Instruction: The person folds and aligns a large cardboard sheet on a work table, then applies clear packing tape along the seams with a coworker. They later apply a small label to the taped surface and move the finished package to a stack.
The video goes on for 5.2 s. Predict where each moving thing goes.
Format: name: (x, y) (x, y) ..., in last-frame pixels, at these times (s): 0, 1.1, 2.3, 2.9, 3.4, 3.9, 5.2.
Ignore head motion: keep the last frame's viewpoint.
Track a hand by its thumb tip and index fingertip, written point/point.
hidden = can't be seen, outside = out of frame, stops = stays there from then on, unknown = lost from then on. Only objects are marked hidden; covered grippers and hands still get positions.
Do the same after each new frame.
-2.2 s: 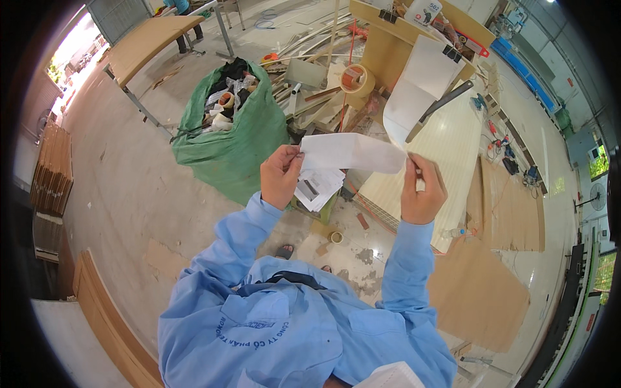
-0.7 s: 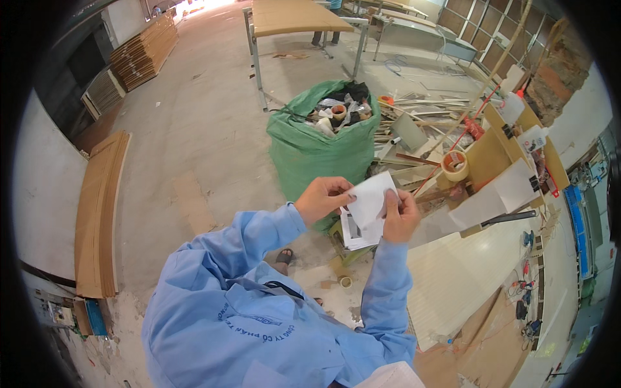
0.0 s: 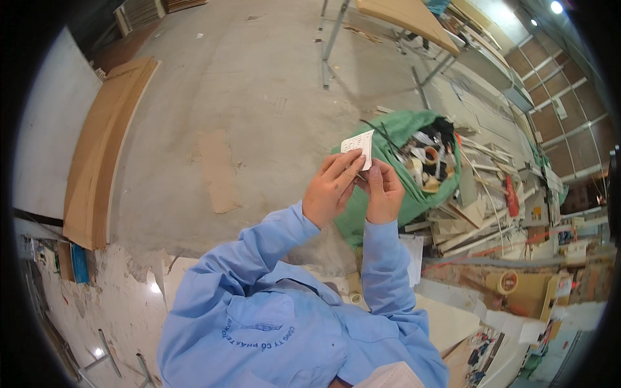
small white printed label: (357, 150) (355, 25) (392, 2) (405, 12) (399, 5) (392, 1) (406, 12)
left hand: (351, 184)/(365, 159) (350, 35)/(352, 30) (385, 5)/(387, 2) (395, 5)/(395, 7) (390, 3)/(390, 3) (391, 3)/(390, 4) (407, 12)/(407, 12)
right hand: (372, 169)/(371, 161) (357, 37)/(356, 34) (390, 6)/(390, 4) (412, 17)/(410, 16) (408, 12)/(408, 11) (407, 5)/(411, 3) (412, 13)/(411, 12)

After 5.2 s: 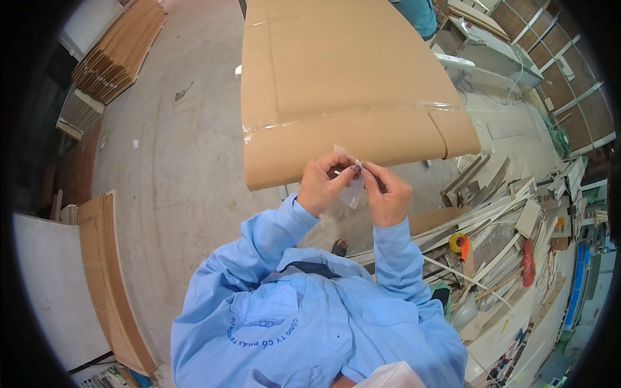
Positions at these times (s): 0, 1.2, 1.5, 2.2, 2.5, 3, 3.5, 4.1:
small white printed label: (350, 178) (342, 152) (342, 152) (353, 173) (409, 176) (367, 188) (296, 175) (333, 208)
white label backing paper: hidden hidden hidden hidden (347, 192) (268, 209) stops
left hand: (354, 171)/(356, 168) (349, 166)/(349, 159) (351, 167)/(351, 161) (348, 176)/(350, 171) (312, 205)/(313, 199) (351, 194)/(348, 188) (298, 182)/(305, 178) (334, 217)/(330, 199)
right hand: (368, 174)/(368, 165) (362, 171)/(359, 159) (361, 172)/(359, 161) (369, 171)/(368, 170) (433, 178)/(431, 176) (380, 187)/(382, 183) (301, 191)/(298, 184) (342, 196)/(341, 191)

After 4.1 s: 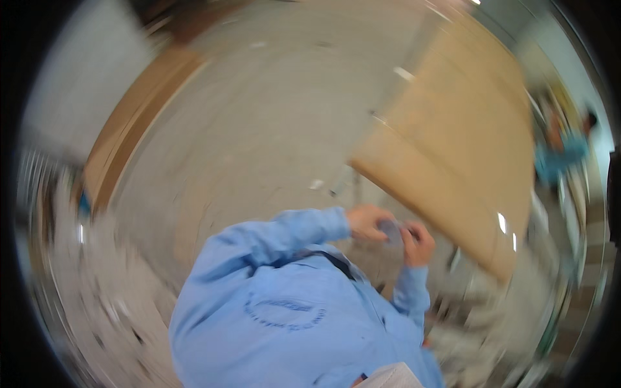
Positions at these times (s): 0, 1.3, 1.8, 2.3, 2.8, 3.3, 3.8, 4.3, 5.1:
small white printed label: (390, 231) (433, 236) (432, 233) hidden hidden hidden hidden hidden hidden
left hand: (385, 238)/(393, 223) (423, 233)/(422, 229) (422, 233)/(421, 227) (411, 224)/(415, 214) (428, 228)/(437, 219) (307, 216)/(311, 212) (215, 241)/(218, 241) (160, 232)/(161, 230) (177, 287)/(180, 285)
right hand: (404, 228)/(406, 225) (445, 251)/(459, 246) (441, 237)/(459, 232) (441, 222)/(456, 223) (472, 235)/(466, 233) (428, 233)/(437, 223) (250, 272)/(233, 267) (107, 287)/(115, 296) (60, 246)/(71, 253)

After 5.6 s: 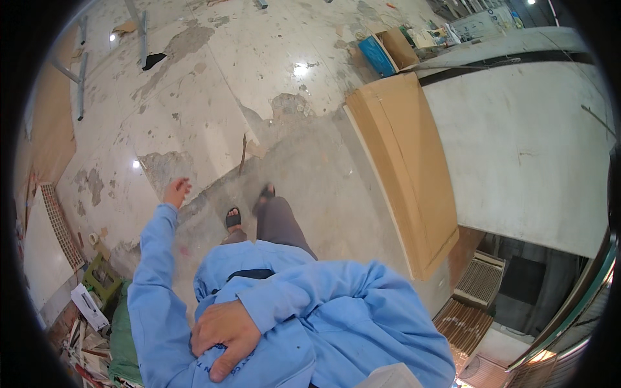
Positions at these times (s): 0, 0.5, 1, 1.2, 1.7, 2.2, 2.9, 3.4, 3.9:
left hand: (185, 187)/(188, 182) (163, 160)/(166, 163) (213, 67)/(215, 71) (228, 36)/(230, 40) (211, 50)/(211, 55) (231, 41)/(230, 41) (249, 133)/(248, 137) (290, 210)/(287, 209) (273, 284)/(272, 282)
right hand: (224, 378)/(219, 358) (240, 39)/(230, 59) (319, 24)/(320, 25) (300, 12)/(301, 14) (291, 17)/(291, 22) (197, 133)/(195, 134) (170, 177)/(171, 174) (159, 238)/(161, 233) (162, 241)/(162, 239)

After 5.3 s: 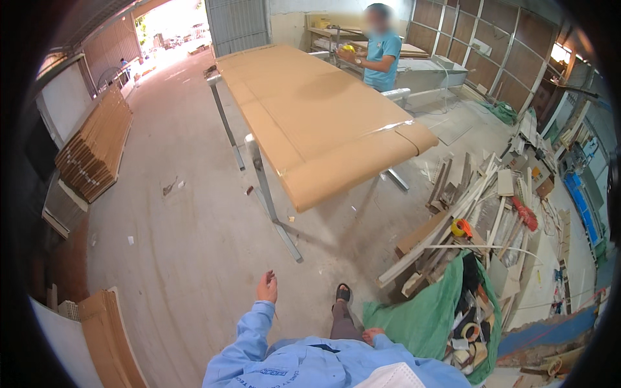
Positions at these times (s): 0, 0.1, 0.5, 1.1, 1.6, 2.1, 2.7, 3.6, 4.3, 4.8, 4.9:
large cardboard-wrapped panel: (310, 109) (310, 109) (322, 113) (324, 118) (314, 116) (306, 116) (268, 73) stops
left hand: (275, 279)/(271, 271) (280, 257)/(274, 247) (307, 201)/(297, 184) (302, 193)/(281, 179) (288, 191)/(283, 199) (293, 194)/(288, 202) (202, 263)/(203, 263) (163, 224)/(165, 224) (153, 135)/(153, 139) (172, 123)/(172, 127) (176, 114)/(177, 117)
right hand: (364, 331)/(363, 333) (367, 328)/(367, 327) (389, 260)/(388, 261) (434, 161)/(439, 171) (420, 151)/(428, 161) (361, 129)/(362, 120) (291, 129)/(293, 123) (261, 88)/(269, 91) (244, 80)/(252, 80) (241, 62)/(248, 59) (242, 64)/(249, 63)

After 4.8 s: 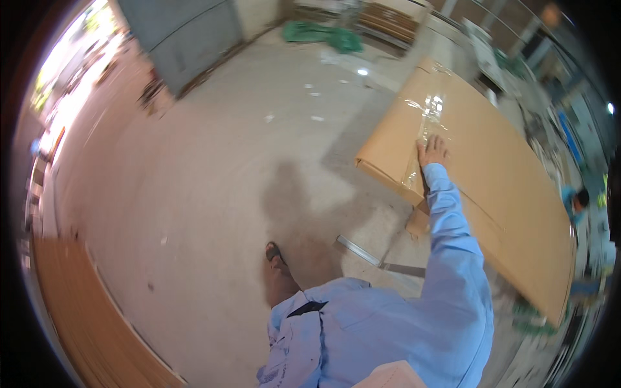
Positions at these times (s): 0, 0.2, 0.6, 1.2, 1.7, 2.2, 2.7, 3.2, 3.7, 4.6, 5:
large cardboard-wrapped panel: (485, 170) (485, 170) (485, 170) (485, 170) (492, 175) (487, 192) (496, 178) stops
left hand: (276, 332)/(277, 331) (245, 300)/(244, 298) (217, 128)/(219, 134) (389, 86)/(387, 95) (425, 85)/(426, 96) (427, 78)/(430, 90) (421, 65)/(428, 76) stops
right hand: (420, 142)/(437, 135) (427, 151)/(439, 145) (451, 165)/(461, 163) (474, 188)/(488, 201) (513, 225)/(515, 241) (352, 211)/(344, 219) (356, 203)/(350, 209) (358, 204)/(353, 208) (358, 202)/(353, 207) (358, 201)/(353, 208) (362, 197)/(356, 203)

